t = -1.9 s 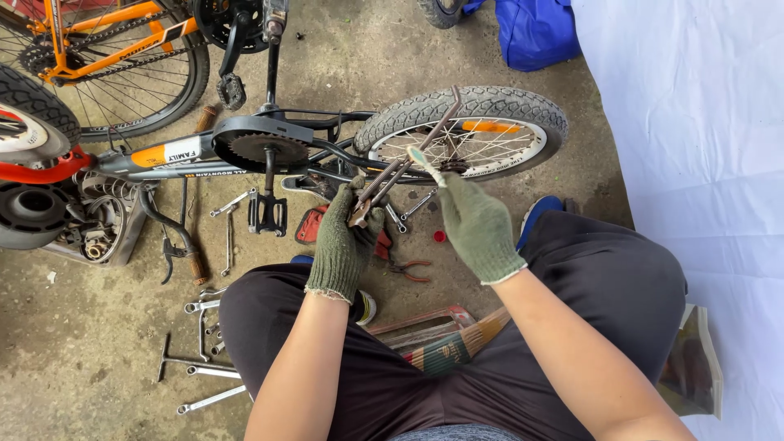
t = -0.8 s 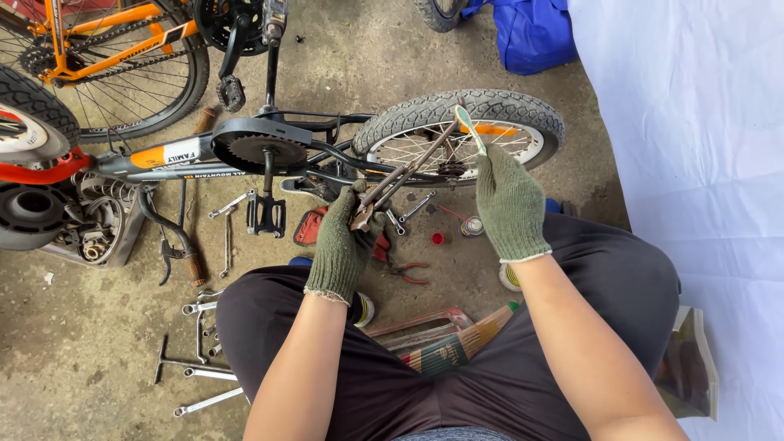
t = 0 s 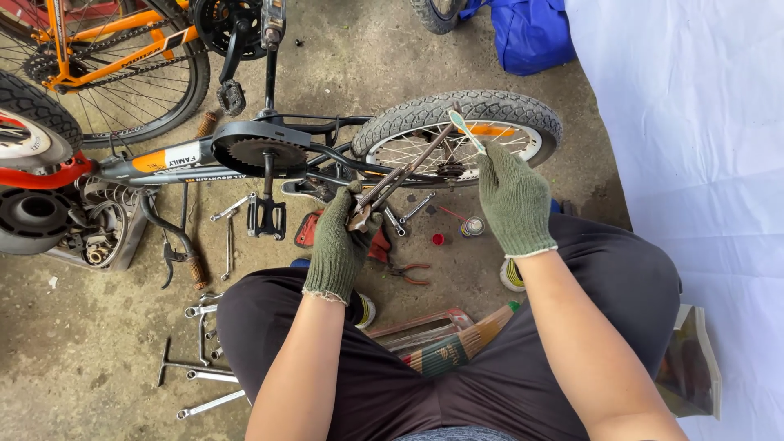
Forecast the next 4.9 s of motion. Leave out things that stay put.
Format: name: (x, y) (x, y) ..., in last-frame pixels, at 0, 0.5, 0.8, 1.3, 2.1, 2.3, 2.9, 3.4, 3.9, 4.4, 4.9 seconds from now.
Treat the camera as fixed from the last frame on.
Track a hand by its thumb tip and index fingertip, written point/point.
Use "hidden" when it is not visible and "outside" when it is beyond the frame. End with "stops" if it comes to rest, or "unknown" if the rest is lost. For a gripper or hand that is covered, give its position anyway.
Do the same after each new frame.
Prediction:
rusty metal kickstand: (403, 174) (404, 174) (407, 180) (407, 182) (392, 183) (393, 182) (391, 176) (392, 179) (393, 187) (390, 193) (389, 194)
white and green toothbrush: (472, 137) (473, 138) (477, 138) (471, 143) (441, 168) (466, 150) (441, 165) (436, 172) (434, 177) (424, 187) (413, 199)
left hand: (340, 198)/(352, 189) (344, 192)/(354, 185) (343, 191)/(351, 188) (347, 185)/(354, 181) (361, 189)/(362, 176) (360, 190)/(362, 175) (360, 191)/(363, 181) (358, 194)/(360, 179) (370, 204)/(371, 185) (382, 205)/(387, 187) (384, 210)/(388, 189)
right hand: (480, 160)/(481, 147) (481, 162)/(481, 152) (489, 158)/(492, 146) (482, 166)/(485, 152) (455, 188)/(460, 177) (474, 172)/(477, 166) (451, 189)/(453, 184) (447, 193)/(449, 188) (443, 197)/(448, 191) (437, 205)/(441, 196) (429, 219)/(429, 212)

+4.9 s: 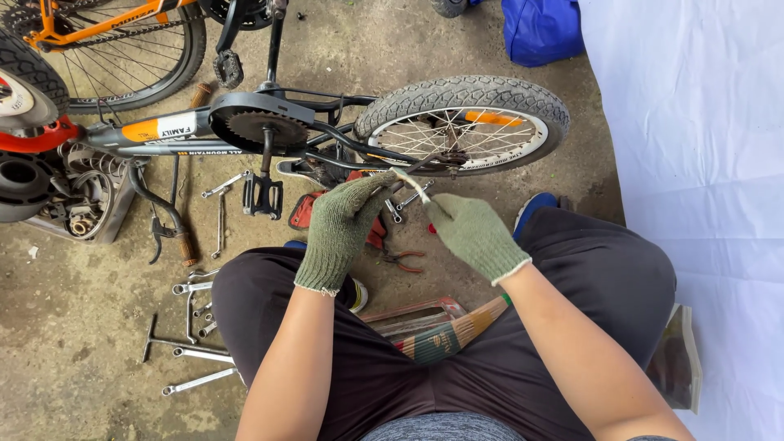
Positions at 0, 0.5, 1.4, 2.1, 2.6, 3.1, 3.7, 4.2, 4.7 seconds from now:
rusty metal kickstand: (397, 181) (403, 179) (401, 178) (405, 181) (410, 187) (430, 186) (412, 155) stops
white and green toothbrush: (418, 189) (448, 173) (420, 178) (445, 164) (434, 173) (451, 161) (439, 156) (421, 176) (392, 205)
left hand: (390, 198)/(395, 177) (392, 205)/(395, 181) (383, 199)/(389, 176) (390, 203)/(399, 181) (381, 202)/(383, 181) (391, 191)/(394, 182) (359, 181)/(358, 164) (364, 179)/(364, 159) (352, 180)/(358, 162)
right hand: (433, 210)/(433, 202) (452, 199)/(456, 183) (432, 202)/(434, 193) (446, 190)/(450, 167) (453, 185)/(451, 173) (469, 180)/(467, 161) (451, 189)/(453, 167) (433, 209)/(432, 189) (411, 230)/(411, 213)

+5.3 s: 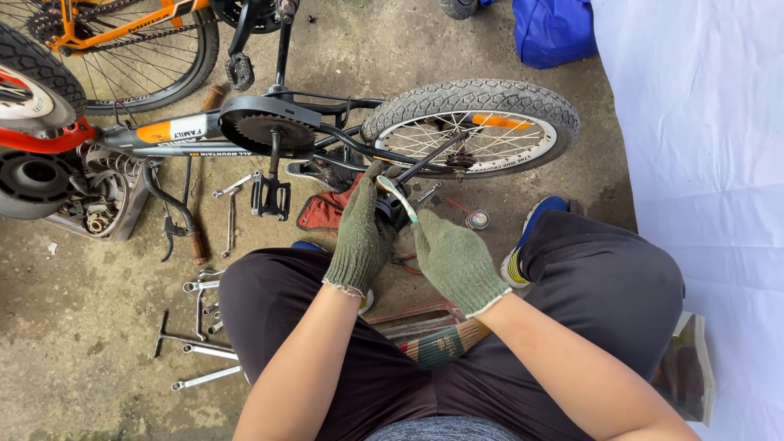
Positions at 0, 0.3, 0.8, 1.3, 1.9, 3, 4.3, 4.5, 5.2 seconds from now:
rusty metal kickstand: (419, 167) (403, 161) (396, 161) (399, 158) (409, 167) (406, 189) (407, 184) (407, 184) (414, 182)
white and green toothbrush: (402, 201) (403, 214) (391, 229) (394, 217) (391, 217) (421, 202) (412, 209) (414, 205) (415, 202)
left hand: (368, 181)/(381, 165) (341, 183)/(360, 174) (345, 182)/(358, 170) (344, 180)/(356, 179) (359, 193)/(372, 169) (418, 204)/(390, 169) (406, 199)/(397, 174) (407, 200)/(397, 174) (403, 193)/(396, 173)
right hand: (417, 237)/(417, 215) (419, 247)/(419, 227) (412, 255)/(414, 235) (411, 254)/(412, 230) (409, 253)/(412, 228) (425, 240)/(422, 229) (408, 248)/(402, 255) (414, 240)/(407, 250) (408, 237)/(413, 236)

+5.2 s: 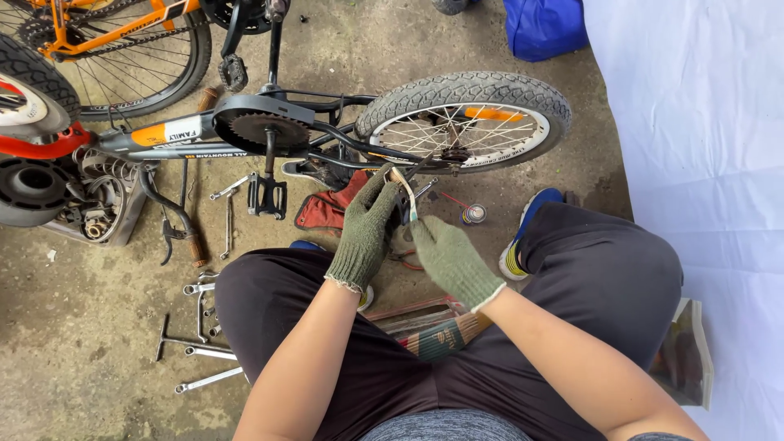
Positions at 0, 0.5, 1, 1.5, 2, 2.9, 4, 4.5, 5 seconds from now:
rusty metal kickstand: (408, 175) (405, 166) (398, 154) (408, 152) (412, 156) (407, 161) (409, 157) stops
white and green toothbrush: (410, 196) (396, 215) (399, 208) (404, 202) (395, 208) (388, 201) (414, 182) (438, 165) (421, 169)
left hand: (397, 186)/(390, 167) (348, 179)/(371, 175) (335, 175)/(352, 156) (333, 170)/(364, 159) (343, 175)/(364, 160) (359, 171)/(362, 155) (356, 173)/(366, 155) (355, 175)/(360, 153) (346, 164)/(347, 148)
right hand: (404, 231)/(409, 230) (406, 242)/(414, 237) (413, 238)/(420, 227) (415, 233)/(421, 225) (415, 236)/(418, 223) (410, 233)/(416, 214) (423, 212)/(430, 212) (441, 193)/(448, 197) (432, 197)/(442, 207)

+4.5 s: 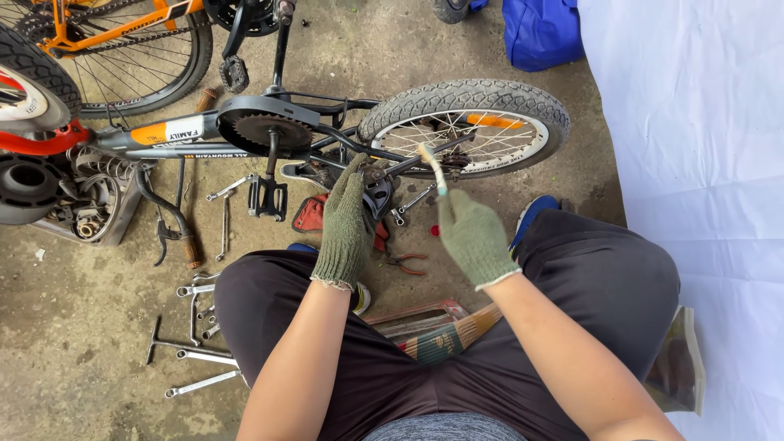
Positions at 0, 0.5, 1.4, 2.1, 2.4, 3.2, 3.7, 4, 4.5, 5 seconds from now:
rusty metal kickstand: (410, 163) (410, 159) (404, 160) (394, 153) (391, 149) (402, 186) (396, 204) (394, 195) (378, 170) (373, 185)
white and green toothbrush: (437, 173) (421, 177) (407, 177) (483, 144) (508, 131) (431, 177) (422, 193) (427, 197) (410, 224) (402, 232)
left hand: (356, 181)/(360, 160) (347, 170)/(348, 154) (340, 170)/(343, 154) (322, 170)/(323, 157) (318, 167)/(320, 152) (351, 170)/(355, 156) (351, 179)/(357, 174) (357, 169)/(355, 158) (334, 159)/(356, 163) (307, 156)/(338, 140)
right hand: (440, 200)/(446, 205) (431, 204)/(441, 214) (427, 203)/(433, 213) (487, 186)/(492, 186) (485, 172)/(486, 175) (443, 196)/(444, 169) (432, 219)/(432, 188) (435, 215)/(436, 205) (425, 208)/(429, 198) (427, 213)/(423, 203)

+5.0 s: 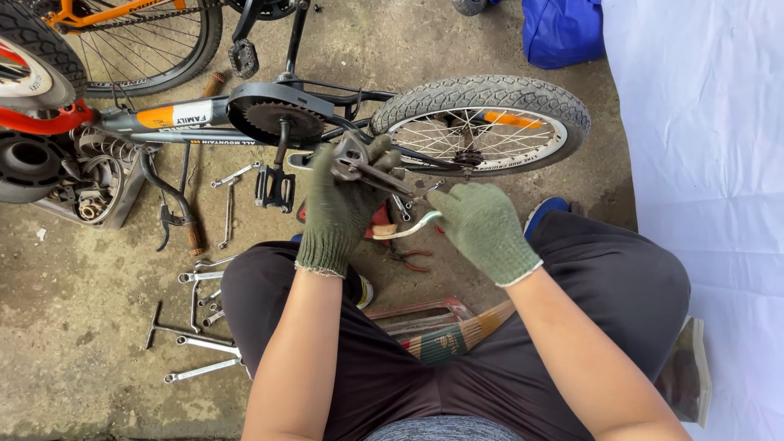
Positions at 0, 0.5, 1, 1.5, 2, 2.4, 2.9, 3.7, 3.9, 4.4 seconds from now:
rusty metal kickstand: (385, 180) (387, 162) (392, 157) (392, 158) (379, 155) (388, 152) (394, 152) stops
white and green toothbrush: (412, 229) (439, 176) (429, 173) (424, 173) (448, 151) (452, 146) (476, 134) (473, 135) (430, 168) (458, 147)
left hand: (318, 147)/(351, 131) (332, 143)/(322, 136) (333, 154)/(331, 147) (324, 152)/(335, 151) (317, 153)/(326, 150) (323, 158)/(329, 155) (328, 159)/(334, 154) stops
right hand: (438, 211)/(435, 200) (464, 193)/(461, 174) (449, 192)/(443, 190) (444, 195)/(445, 197) (454, 185)/(456, 185) (459, 178)/(462, 180) (484, 164)/(487, 162) (480, 165)/(488, 162) (447, 194)/(450, 184) (471, 172)/(474, 183)

